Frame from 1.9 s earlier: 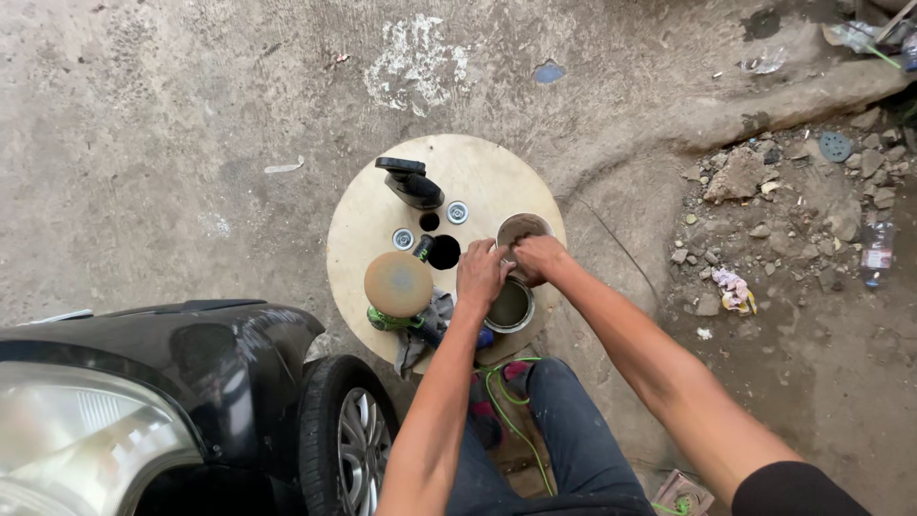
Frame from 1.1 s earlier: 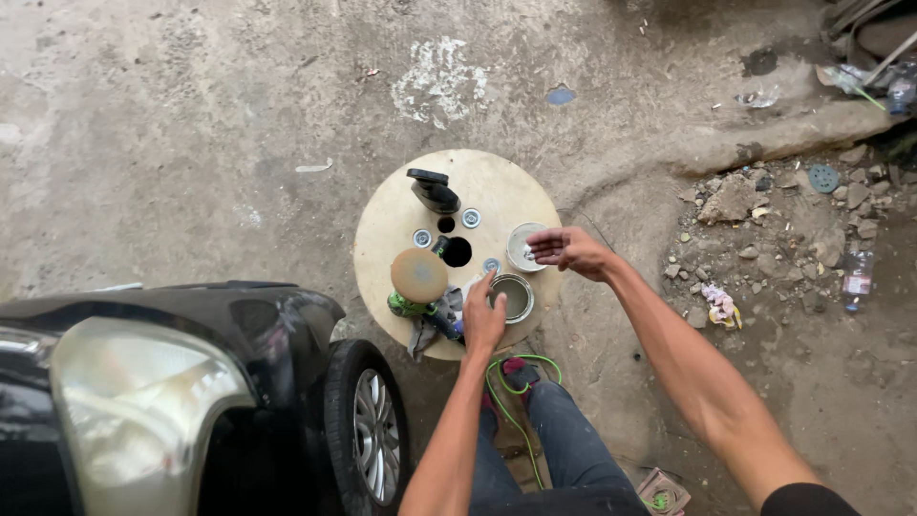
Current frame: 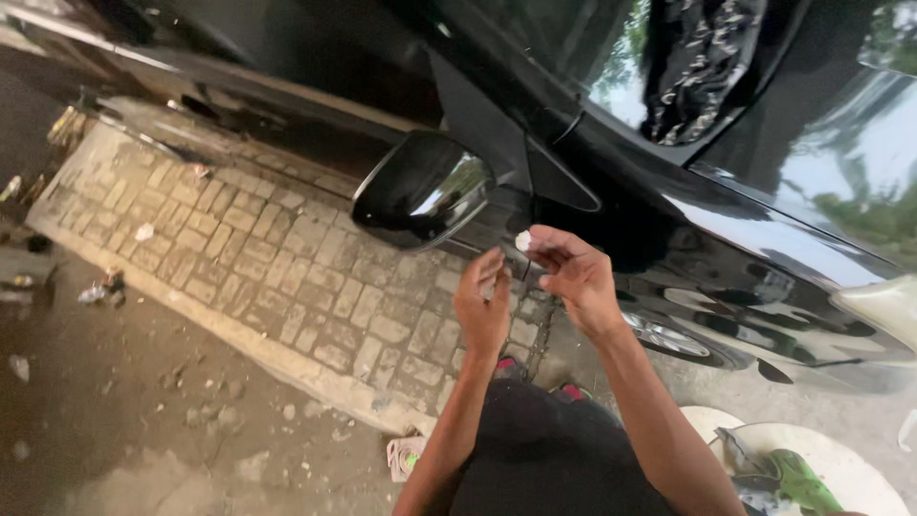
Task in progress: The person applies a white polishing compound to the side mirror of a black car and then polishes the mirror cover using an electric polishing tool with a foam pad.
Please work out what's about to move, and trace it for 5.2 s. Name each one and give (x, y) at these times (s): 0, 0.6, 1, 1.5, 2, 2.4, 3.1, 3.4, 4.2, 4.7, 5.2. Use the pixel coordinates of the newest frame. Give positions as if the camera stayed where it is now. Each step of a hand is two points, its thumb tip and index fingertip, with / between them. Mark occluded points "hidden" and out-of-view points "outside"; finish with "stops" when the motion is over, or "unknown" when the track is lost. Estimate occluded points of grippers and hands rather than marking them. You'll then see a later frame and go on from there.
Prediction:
blue plastic bottle with green label: (760, 470) (760, 470) (760, 470) (760, 470) (760, 470) (760, 470) (760, 470) (760, 470) (760, 470) (760, 470) (796, 402)
left hand: (504, 271)/(497, 251) (413, 299)/(394, 283) (409, 299)/(388, 282) (408, 293)/(383, 278) (403, 301)/(375, 286) (403, 290)/(377, 274) (414, 284)/(389, 267) (417, 285)/(393, 269) (581, 252)/(583, 237) (722, 367)/(746, 362) (744, 380)/(769, 385)
right hand: (539, 282)/(537, 233) (405, 265)/(411, 197) (410, 259)/(407, 184) (428, 292)/(410, 243) (394, 259)/(375, 209) (400, 228)/(389, 163) (442, 249)/(449, 187) (439, 239)/(451, 174) (596, 280)/(616, 225) (749, 398)/(792, 407) (726, 456)/(749, 455)

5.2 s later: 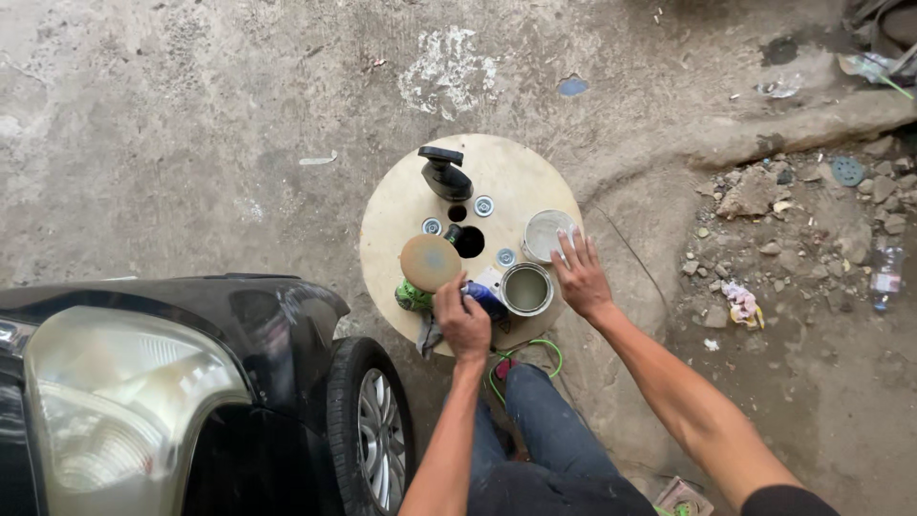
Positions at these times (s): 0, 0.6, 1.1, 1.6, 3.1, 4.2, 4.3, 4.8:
green electric polisher with foam pad: (426, 275) (422, 252) (394, 378) outside outside outside outside outside
blue plastic bottle with green label: (483, 298) (480, 244) (480, 244) (480, 244) hidden hidden hidden hidden
left hand: (467, 298)/(464, 272) (418, 245)/(414, 234) (402, 361)/(399, 338) outside outside outside outside outside
right hand: (560, 268)/(550, 245) (571, 311)/(580, 270) (395, 511)/(363, 426) outside outside outside outside outside

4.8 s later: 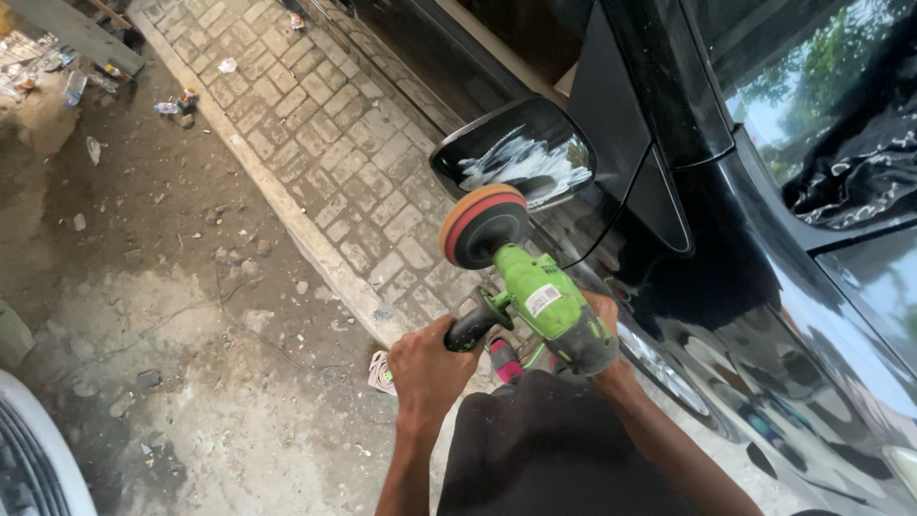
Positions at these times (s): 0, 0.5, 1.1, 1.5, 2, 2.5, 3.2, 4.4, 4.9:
green electric polisher with foam pad: (536, 288) (568, 290) (567, 287) (567, 287) (553, 283) (591, 270) (588, 272) (620, 259) (632, 258)
left hand: (487, 332)/(459, 332) (513, 336)/(488, 335) (520, 341)/(496, 339) (524, 339)/(503, 335) (514, 339)/(493, 340) (544, 324)/(520, 321) (539, 323)/(515, 323) (571, 306)/(546, 302) (596, 300)/(570, 292)
right hand: (544, 322)/(555, 307) (568, 329)/(575, 322) (573, 317)/(581, 315) (581, 313)/(590, 320) (571, 310)/(577, 303) (596, 307)/(605, 301) (603, 290)/(603, 299) (607, 300)/(615, 283) (607, 300)/(611, 286)

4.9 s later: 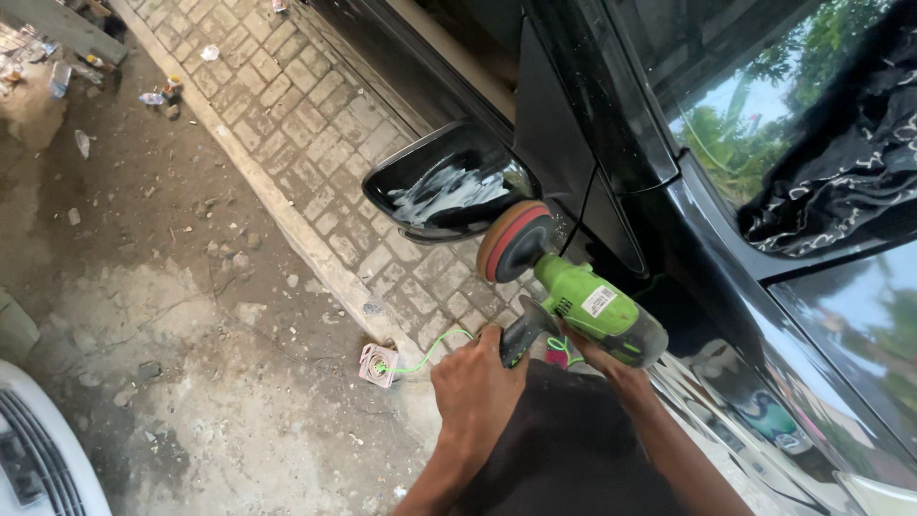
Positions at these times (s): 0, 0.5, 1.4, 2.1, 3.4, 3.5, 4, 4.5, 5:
green electric polisher with foam pad: (576, 291) (563, 289) (478, 312) (457, 306) (522, 281) (525, 279) (510, 249) (493, 268) (487, 258)
left hand: (522, 351)/(498, 340) (517, 345)/(483, 312) (432, 352)/(405, 334) (416, 354)/(406, 347) (457, 364)/(456, 365) (457, 367)/(453, 367) (435, 324)/(435, 332) (432, 345)/(430, 362) (434, 349)/(441, 378)
right hand: (559, 324)/(566, 307) (551, 328)/(558, 310) (481, 353)/(493, 324) (492, 377)/(504, 297) (567, 347)/(573, 319) (588, 343)/(593, 331) (554, 316)/(566, 304) (554, 321)/(560, 311) (540, 318)/(562, 297)

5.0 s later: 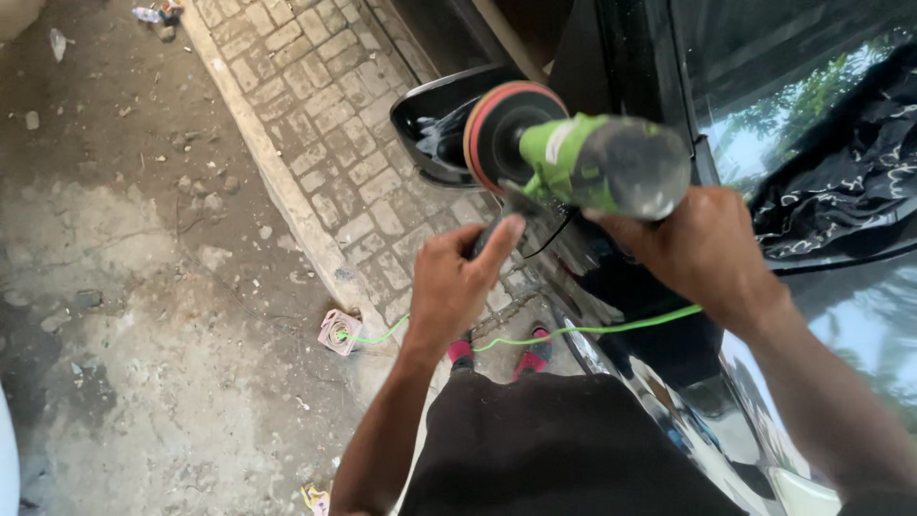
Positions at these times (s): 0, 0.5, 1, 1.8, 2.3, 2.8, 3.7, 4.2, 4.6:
green electric polisher with foam pad: (576, 155) (587, 129) (545, 123) (530, 194) (534, 197) (530, 217) (495, 298) (418, 271) (391, 273)
left hand: (516, 224)/(501, 267) (519, 194)/(491, 251) (477, 197)/(456, 260) (470, 266)/(460, 306) (471, 263)/(466, 282) (477, 285)/(470, 289) (410, 367)/(384, 336) (379, 380)/(339, 353) (373, 384)/(350, 365)
right hand: (607, 224)/(624, 215) (593, 187)/(617, 167) (560, 186)/(592, 160) (559, 257)/(586, 236) (559, 257)/(580, 241) (553, 277)/(568, 257) (512, 283)/(502, 269) (421, 257)/(419, 245) (411, 278)/(400, 258)

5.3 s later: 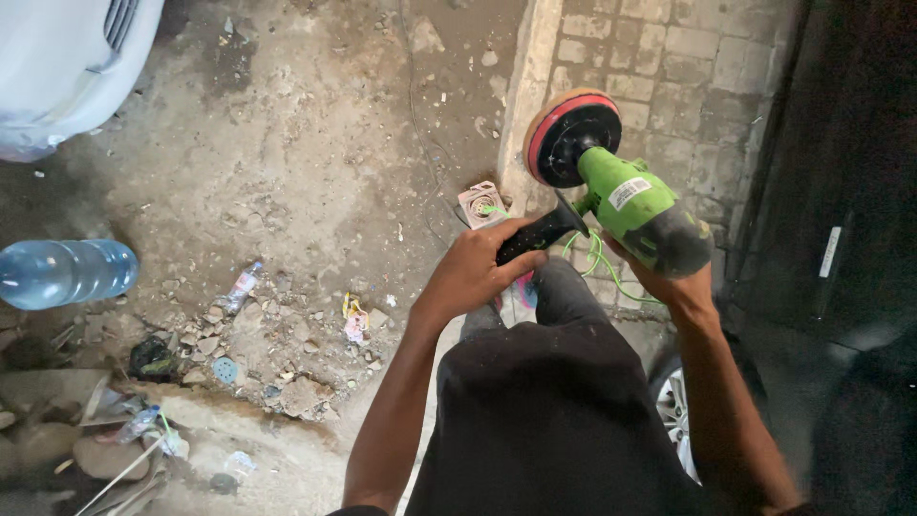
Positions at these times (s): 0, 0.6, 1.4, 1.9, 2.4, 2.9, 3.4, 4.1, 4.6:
green electric polisher with foam pad: (619, 193) (610, 187) (618, 186) (623, 188) (618, 180) (651, 178) (679, 157) (679, 146) (649, 139)
left hand: (545, 257)/(540, 221) (529, 253)/(522, 219) (532, 249)/(525, 206) (536, 249)/(530, 209) (534, 238)/(528, 198) (566, 224)/(561, 184) (583, 195)/(579, 154) (587, 172)/(584, 134) (560, 171)/(557, 133)
right hand: (602, 235)/(621, 202) (594, 233)/(620, 192) (599, 228)/(628, 198) (596, 229)/(617, 207) (593, 220)/(612, 200) (617, 221)/(644, 196) (629, 203)/(647, 182) (630, 191)/(654, 169) (610, 183)/(632, 163)

